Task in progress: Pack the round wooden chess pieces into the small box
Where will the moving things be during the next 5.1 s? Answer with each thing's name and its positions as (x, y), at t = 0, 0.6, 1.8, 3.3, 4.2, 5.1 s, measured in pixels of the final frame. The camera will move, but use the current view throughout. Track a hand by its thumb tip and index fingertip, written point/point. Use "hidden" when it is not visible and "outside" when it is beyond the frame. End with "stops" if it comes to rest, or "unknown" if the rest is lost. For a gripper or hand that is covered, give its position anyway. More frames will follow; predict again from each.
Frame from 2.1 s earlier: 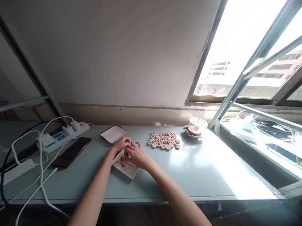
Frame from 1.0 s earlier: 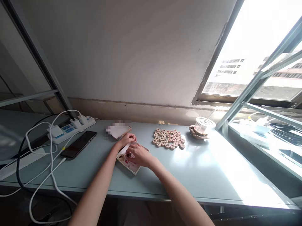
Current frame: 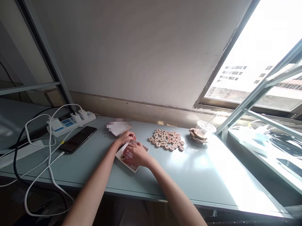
small square white box: (132, 157) (132, 155) (133, 151) (133, 148) (133, 148) (139, 154)
folded red-printed chessboard sheet: (129, 156) (129, 156) (134, 154) (155, 163) (144, 158) (137, 154)
round wooden chess piece: (123, 158) (148, 140) hidden hidden hidden hidden
left hand: (133, 140)/(134, 141) (133, 140)/(135, 141) (132, 136)/(133, 137) (131, 134)/(133, 135) (133, 134)/(134, 136) (138, 139)/(139, 139)
right hand: (124, 161)/(125, 154) (143, 143)/(143, 141) (140, 152)/(134, 146) (156, 156)/(155, 152) (147, 149)/(146, 149) (143, 146)/(140, 144)

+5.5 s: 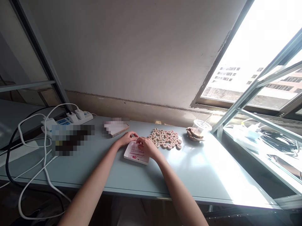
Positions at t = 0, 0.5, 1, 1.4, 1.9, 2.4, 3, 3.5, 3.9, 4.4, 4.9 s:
round wooden chess piece: hidden hidden hidden (152, 139) (137, 141) (135, 142) (135, 143) (135, 143) (135, 143) hidden hidden
round wooden chess piece: hidden hidden hidden hidden hidden (152, 137) (142, 143) (139, 144) stops
round wooden chess piece: hidden hidden hidden hidden hidden hidden hidden (155, 139) (156, 140) (147, 142) (145, 144)
left hand: (137, 139)/(138, 139) (137, 144)/(139, 139) (135, 139)/(136, 138) (136, 138)/(136, 139) (138, 137)/(138, 141) (138, 144)/(137, 141) (138, 143)/(137, 141) stops
right hand: (141, 145)/(137, 143) (140, 144)/(138, 145) (155, 140)/(151, 139) (153, 139)/(151, 137) (138, 144)/(137, 141) (152, 138)/(151, 134) (143, 145)/(142, 142) (153, 138)/(153, 137) (155, 142)/(155, 141) (147, 144)/(147, 143) (146, 142)/(147, 142)

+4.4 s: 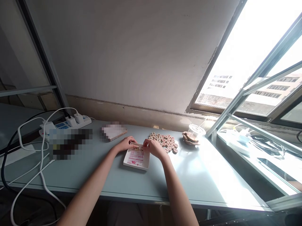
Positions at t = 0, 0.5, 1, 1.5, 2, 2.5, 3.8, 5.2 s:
round wooden chess piece: hidden hidden (156, 147) (155, 143) (148, 147) stops
round wooden chess piece: hidden hidden hidden hidden hidden (157, 145) (132, 148) (131, 148)
left hand: (138, 147)/(137, 146) (138, 146)/(137, 145) (137, 146)/(137, 145) (138, 147)/(137, 145) (138, 146)/(137, 145) (136, 144)/(135, 144) (134, 142)/(135, 143) (137, 149)/(138, 143)
right hand: (144, 148)/(144, 147) (144, 147)/(145, 147) (154, 148)/(153, 144) (150, 147)/(150, 145) (148, 150)/(147, 147) (154, 142)/(155, 140) (131, 151)/(132, 147) (149, 140)/(146, 137)

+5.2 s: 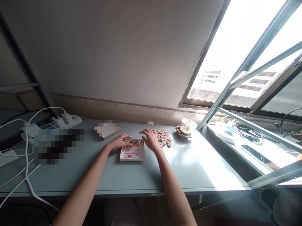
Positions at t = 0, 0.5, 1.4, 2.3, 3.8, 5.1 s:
round wooden chess piece: hidden (146, 138) (135, 147) (130, 146) stops
round wooden chess piece: hidden hidden (141, 141) (135, 146) stops
round wooden chess piece: hidden hidden hidden (154, 151) (139, 147) (139, 147)
left hand: (132, 146)/(132, 140) (132, 146)/(132, 140) (134, 144)/(134, 140) (131, 145)/(133, 139) (129, 140)/(131, 139) (128, 141)/(131, 140)
right hand: (143, 136)/(140, 133) (145, 137)/(145, 135) (141, 144)/(141, 141) (154, 153)/(150, 145) (155, 146)/(154, 141) (148, 142)/(147, 136)

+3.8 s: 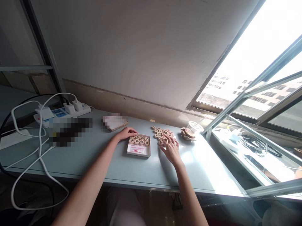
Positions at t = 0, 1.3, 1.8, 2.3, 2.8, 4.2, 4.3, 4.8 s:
round wooden chess piece: (161, 143) hidden (131, 145) stops
round wooden chess piece: hidden hidden (155, 144) (137, 145) stops
round wooden chess piece: hidden hidden hidden hidden (160, 145) (141, 147) stops
right hand: (161, 144)/(161, 139) (155, 139)/(154, 133) (155, 144)/(155, 142) (136, 147)/(136, 142) (161, 144)/(159, 140) (159, 141)/(161, 133) (157, 139)/(158, 134) (152, 147)/(152, 144)

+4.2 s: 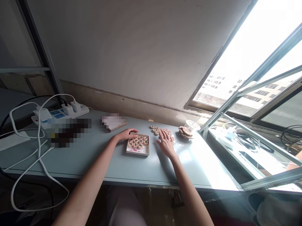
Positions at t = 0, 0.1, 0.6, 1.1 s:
right hand: (158, 140)/(159, 132) (156, 139)/(156, 133) (151, 145)/(151, 143) (150, 148)/(147, 149)

